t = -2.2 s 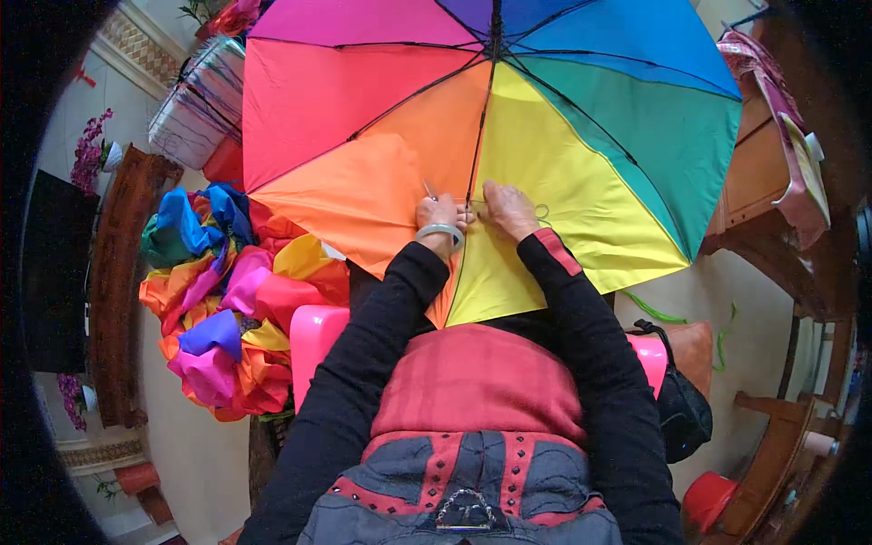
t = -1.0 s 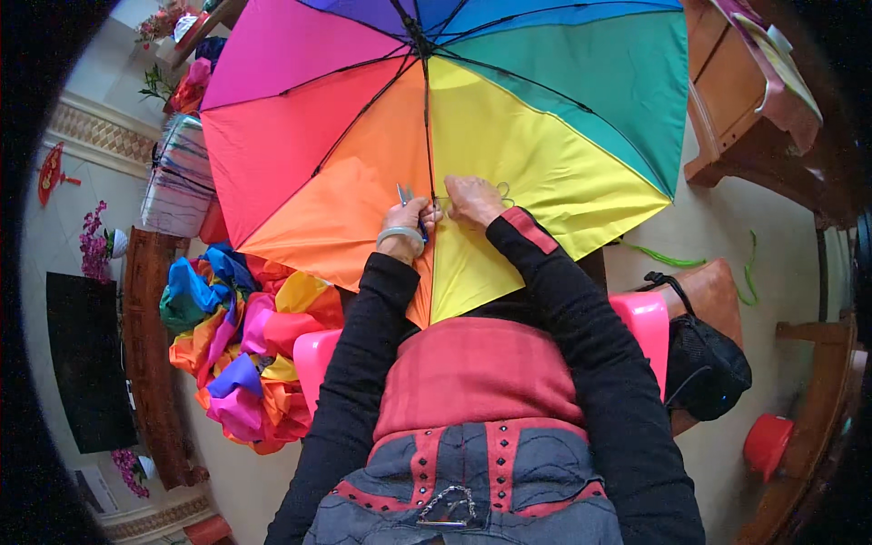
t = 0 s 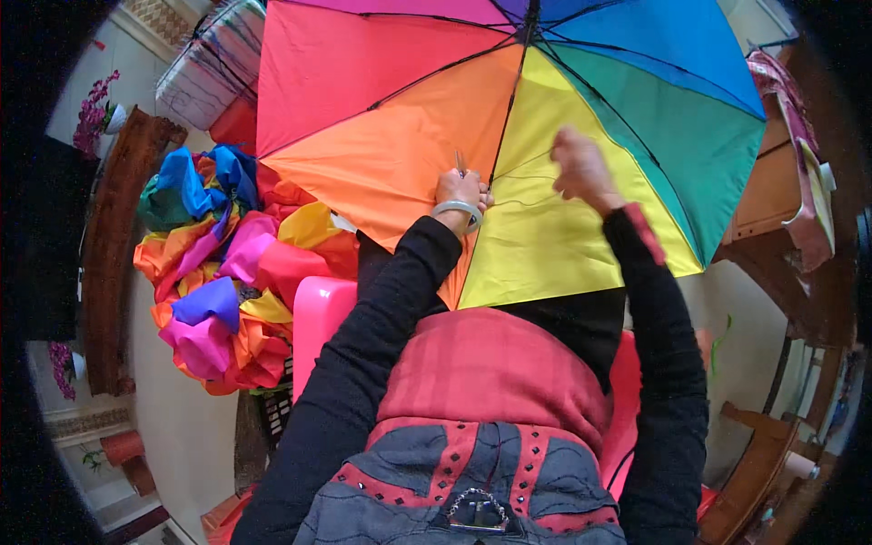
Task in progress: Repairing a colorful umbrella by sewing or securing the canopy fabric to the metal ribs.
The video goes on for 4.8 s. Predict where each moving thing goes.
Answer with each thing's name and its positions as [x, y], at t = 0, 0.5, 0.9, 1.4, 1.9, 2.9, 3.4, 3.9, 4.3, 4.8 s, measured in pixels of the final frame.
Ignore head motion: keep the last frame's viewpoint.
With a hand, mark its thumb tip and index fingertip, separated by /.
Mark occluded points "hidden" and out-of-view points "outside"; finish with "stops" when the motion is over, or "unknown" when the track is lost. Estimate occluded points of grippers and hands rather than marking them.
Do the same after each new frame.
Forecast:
small metal thread snips: [461, 166] [473, 168] [464, 160] [451, 150] [478, 158] hidden hidden [460, 152] [456, 154] [475, 154]
sewing needle with dark thread: [550, 150] [607, 191] [609, 174] [502, 173] [604, 123] [522, 171] [576, 152] [536, 171] [488, 176] [703, 100]
left hand: [476, 174]/[481, 179] [494, 183]/[489, 185] [491, 182]/[486, 178] [475, 155]/[477, 163] [481, 166]/[479, 171] [486, 178]/[475, 179] [498, 176]/[484, 169] [486, 164]/[486, 172] [474, 157]/[474, 163] [482, 162]/[477, 170]
right hand: [556, 152]/[556, 153] [845, 252]/[840, 244] unknown

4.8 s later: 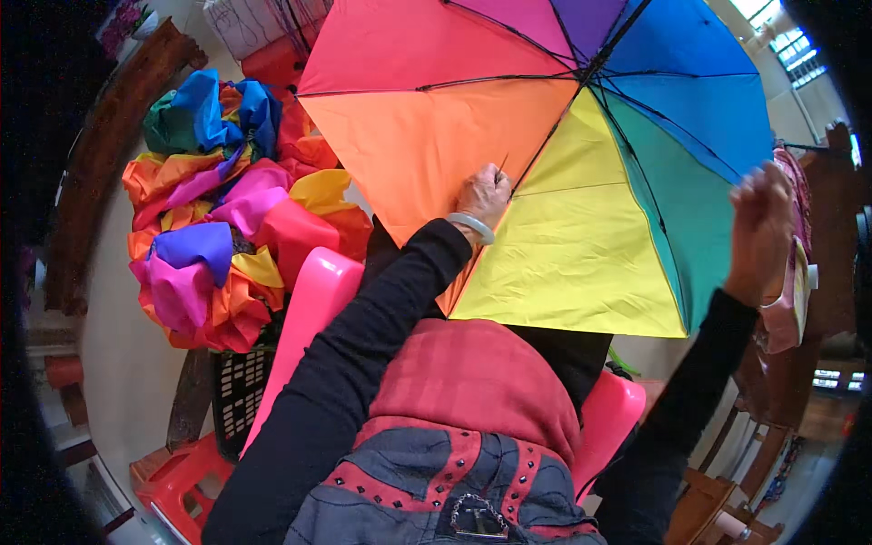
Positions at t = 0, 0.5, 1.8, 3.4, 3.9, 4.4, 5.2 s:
rainbow umbrella: [583, 82] [581, 84] [590, 82] [584, 79] [604, 94] [606, 80] [586, 76]
small metal thread snips: [500, 169] [508, 186] [508, 168] [500, 198] [447, 104] [535, 179] [509, 180]
sewing needle with dark thread: [729, 188] [618, 223] [521, 198] hidden hidden hidden hidden
left hand: [505, 179]/[497, 185] [512, 195]/[506, 191] [505, 178]/[500, 173] [491, 199]/[482, 196] [440, 110]/[433, 108] [529, 186]/[515, 182] [503, 192]/[496, 191]
right hand: [778, 185]/[766, 162] [795, 293]/[792, 276] [527, 201]/[530, 199] [837, 333]/[842, 323] [688, 280]/[694, 272] [600, 268]/[604, 267] [720, 263]/[716, 255]

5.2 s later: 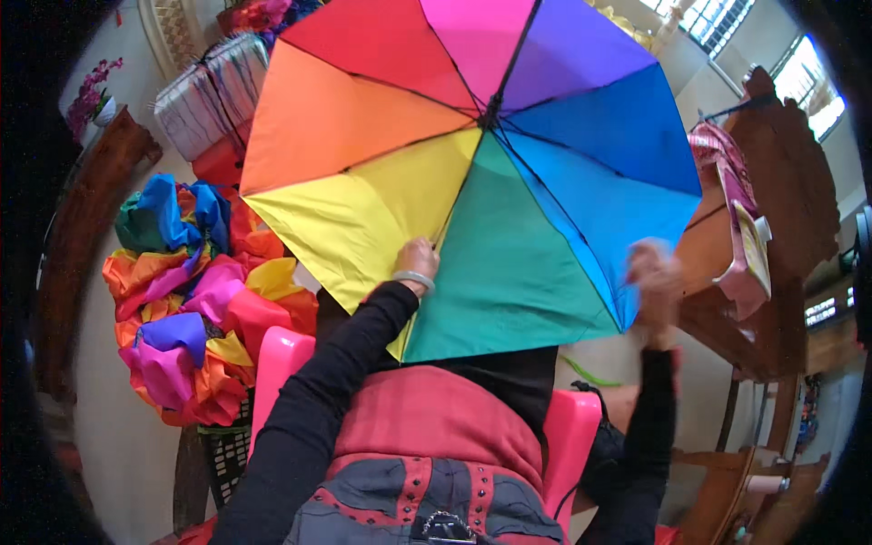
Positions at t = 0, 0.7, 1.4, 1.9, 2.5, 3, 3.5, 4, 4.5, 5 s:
rainbow umbrella: [486, 125] [487, 138] [481, 149] [480, 147] [481, 146] [487, 140] stops
small metal thread snips: [436, 240] [424, 238] [415, 237] [411, 238] [404, 233] [408, 232] [412, 235] [428, 238] [414, 236] [410, 236]
sewing needle with dark thread: hidden [459, 242] [438, 249] [437, 249] [438, 253] [438, 250] [441, 247] [445, 244] [448, 241] [436, 249]
left hand: [432, 252]/[427, 252] [434, 252]/[434, 263] [431, 250]/[429, 258] [430, 246]/[429, 255] [417, 242]/[418, 250] [421, 243]/[419, 250] [423, 244]/[424, 254] [441, 249]/[431, 258] [429, 248]/[428, 256] [427, 250]/[424, 256]
right hand: [642, 258]/[636, 252] [466, 247]/[465, 250] [445, 254]/[446, 255] [446, 251]/[444, 251] [441, 260]/[440, 262] [443, 256]/[437, 257] [521, 204]/[516, 210] [686, 254]/[673, 253] [456, 248]/[457, 248] [442, 254]/[445, 252]

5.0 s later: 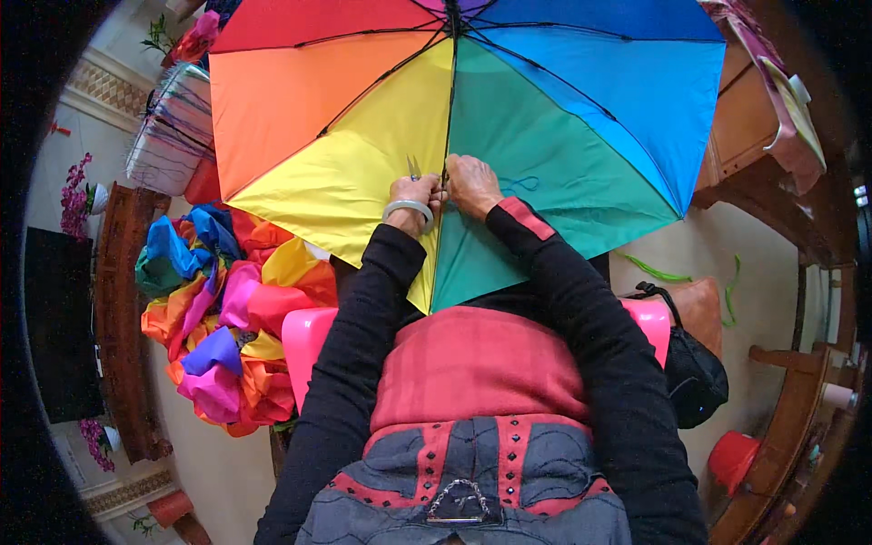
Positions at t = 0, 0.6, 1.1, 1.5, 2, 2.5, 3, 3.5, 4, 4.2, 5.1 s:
sewing needle with dark thread: [447, 173] [456, 186] [454, 192] [457, 180] [455, 179] [551, 90] [741, 169] [561, 162] [441, 177] [506, 124] [475, 154]
left hand: [438, 177]/[436, 185] [424, 178]/[436, 185] [425, 177]/[431, 183] [434, 175]/[434, 183] [440, 176]/[440, 184] [433, 173]/[437, 179] [443, 181]/[436, 183] [443, 173]/[442, 172] [428, 162]/[430, 169] [435, 168]/[434, 176] [443, 178]/[438, 185]
right hand: [454, 177]/[458, 173] [467, 178]/[470, 171] [463, 192]/[472, 173] [460, 177]/[469, 168] [460, 179]/[459, 182] [592, 81]/[588, 88] [793, 148]/[787, 146] [643, 51]/[626, 48] [448, 180]/[445, 173] [525, 104]/[517, 110] [484, 156]/[489, 153]

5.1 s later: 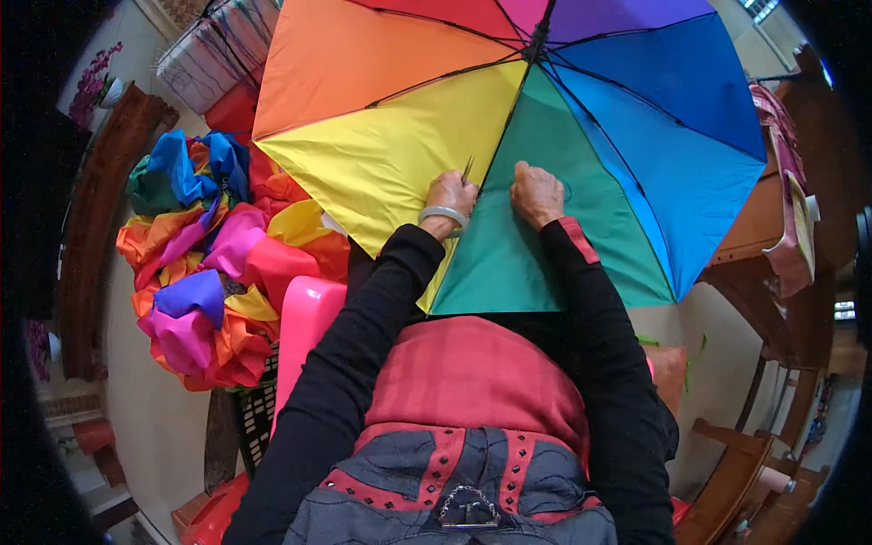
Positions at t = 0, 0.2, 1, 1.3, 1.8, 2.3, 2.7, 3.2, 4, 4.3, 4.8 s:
small metal thread snips: [467, 170] [464, 168] [451, 161] [449, 162] [474, 164] [494, 181] [498, 185] [476, 165] [474, 162] [475, 189] [481, 197]
sewing needle with dark thread: [514, 177] [520, 183] [514, 195] [478, 183] [538, 187] [604, 194] [562, 183] [511, 172] [495, 189] [495, 189] [488, 194]
left hand: [478, 189]/[470, 194] [481, 191]/[466, 186] [476, 170]/[477, 178] [469, 168]/[468, 176] [475, 178]/[469, 181] [491, 190]/[483, 190] [488, 192]/[483, 188] [480, 176]/[468, 171] [484, 174]/[465, 171] [474, 198]/[457, 191] [472, 195]/[467, 200]
right hand: [522, 181]/[527, 180] [530, 186]/[535, 184] [533, 193]/[527, 188] [489, 195]/[484, 187] [692, 119]/[675, 108] [769, 207]/[759, 192] [801, 253]/[796, 239] [517, 184]/[519, 179] [496, 194]/[501, 191] stops

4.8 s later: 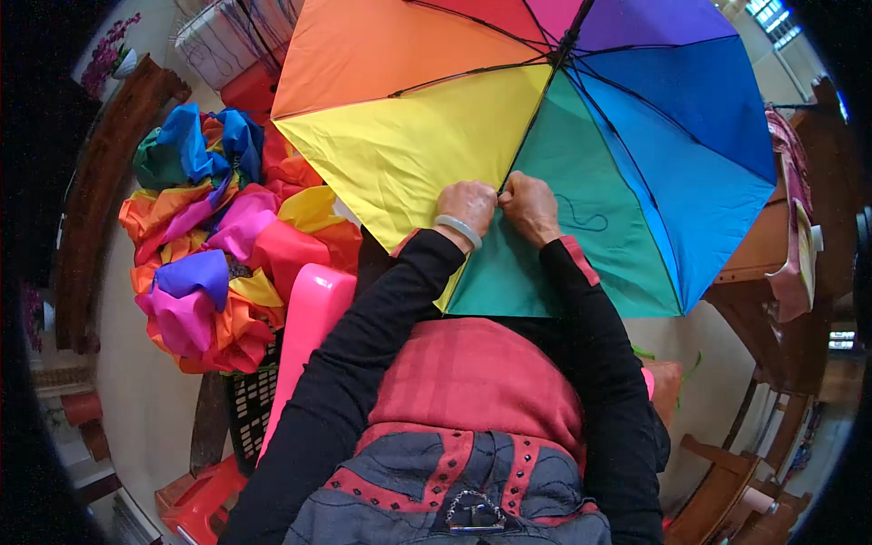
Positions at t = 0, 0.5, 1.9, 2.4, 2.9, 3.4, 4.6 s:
small metal thread snips: [494, 197] [499, 206] [524, 176] [511, 176] [497, 175] [483, 175] [475, 170]
left hand: [486, 194]/[480, 199] [485, 217]/[472, 214] [514, 183]/[505, 175] [477, 170]/[464, 169] [478, 178]/[467, 179] [494, 192]/[493, 200] [493, 184]/[492, 193]
right hand: [510, 190]/[515, 193] [769, 173]/[760, 161] [601, 260]/[604, 261] [575, 257]/[572, 251] [707, 190]/[705, 193] [550, 179]/[550, 180] [510, 190]/[511, 188]

